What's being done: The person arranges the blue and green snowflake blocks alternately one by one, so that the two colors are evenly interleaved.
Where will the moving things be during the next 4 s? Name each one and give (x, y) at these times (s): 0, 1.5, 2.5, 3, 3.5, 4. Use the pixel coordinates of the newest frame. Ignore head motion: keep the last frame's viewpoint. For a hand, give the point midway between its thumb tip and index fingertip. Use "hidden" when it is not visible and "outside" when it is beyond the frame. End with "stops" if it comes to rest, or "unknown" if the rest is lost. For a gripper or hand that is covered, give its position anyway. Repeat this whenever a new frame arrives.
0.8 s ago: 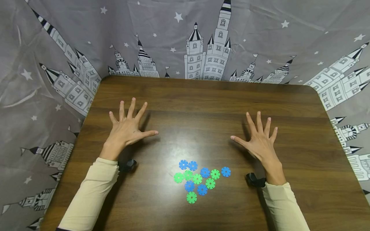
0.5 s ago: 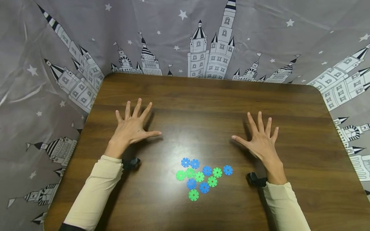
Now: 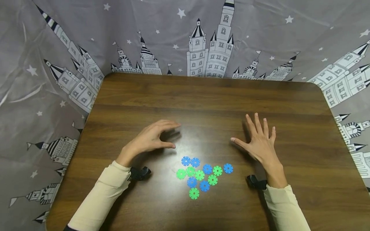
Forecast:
blue snowflake block: (186, 161) (186, 160) (186, 158) (186, 155) (172, 121) (170, 121)
green snowflake block: (217, 171) (218, 169) (216, 167) (216, 166) (219, 159) (220, 160)
left hand: (171, 136) (181, 161) (180, 158) (179, 155) (166, 122) (164, 122)
right hand: (232, 127) (211, 170) (209, 166) (209, 166) (213, 160) (214, 161)

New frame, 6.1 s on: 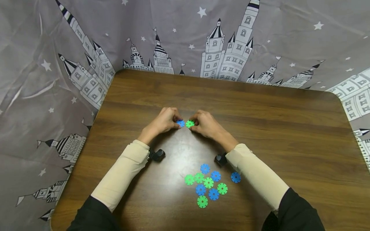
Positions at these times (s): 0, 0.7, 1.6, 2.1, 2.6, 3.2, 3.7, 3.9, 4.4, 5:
blue snowflake block: (236, 177) (236, 177) (236, 177) (234, 178) (235, 178) (234, 181) (233, 157) (223, 138) (204, 124) (199, 128)
right hand: (183, 125) (183, 124) (223, 162) (224, 175) (224, 178) (225, 178) (223, 156) (214, 139) (195, 124) (190, 127)

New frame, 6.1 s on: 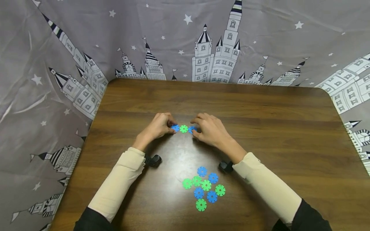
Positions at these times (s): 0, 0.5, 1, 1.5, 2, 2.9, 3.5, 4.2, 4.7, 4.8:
green snowflake block: (220, 191) (220, 191) (220, 191) (220, 191) (222, 187) (223, 188) (224, 187) (221, 172) (210, 132) (208, 129)
right hand: (185, 127) (199, 152) (211, 178) (213, 188) (213, 187) (215, 188) (215, 187) (213, 172) (202, 132) (200, 130)

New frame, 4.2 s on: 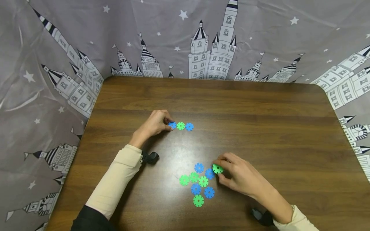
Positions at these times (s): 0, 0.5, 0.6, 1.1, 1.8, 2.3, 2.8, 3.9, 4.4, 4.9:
green snowflake block: (218, 168) (207, 129) (205, 126) (201, 127) stops
right hand: (209, 168) (199, 129) (197, 127) (192, 128) (190, 128) (199, 127) (204, 128) (203, 145) (205, 174) (202, 173)

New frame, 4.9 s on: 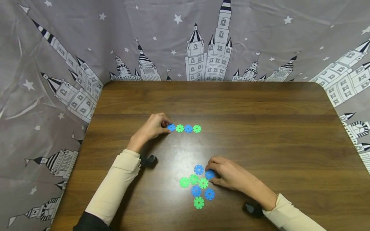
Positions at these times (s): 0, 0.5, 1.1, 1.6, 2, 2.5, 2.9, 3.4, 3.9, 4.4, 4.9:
blue snowflake block: (210, 175) (209, 159) (209, 128) (206, 128) stops
green snowflake block: (204, 184) (204, 184) (204, 184) (204, 184) (204, 184) (204, 184) (204, 184) (204, 184) (204, 184) (203, 184) (212, 152)
right hand: (201, 174) (201, 159) (201, 128) (198, 129) (197, 129) (196, 129) (195, 137) (193, 166) (195, 183) (193, 183) (203, 153)

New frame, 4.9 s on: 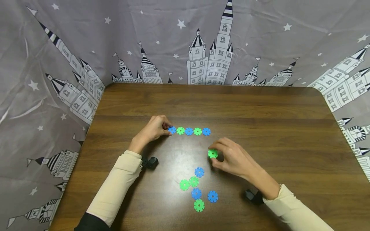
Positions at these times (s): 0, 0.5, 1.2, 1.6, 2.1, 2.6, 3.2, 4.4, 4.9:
green snowflake block: (213, 154) (216, 129) (215, 131) stops
right hand: (204, 155) (208, 130) (207, 132) (206, 131) (207, 139) (206, 184) (204, 196) stops

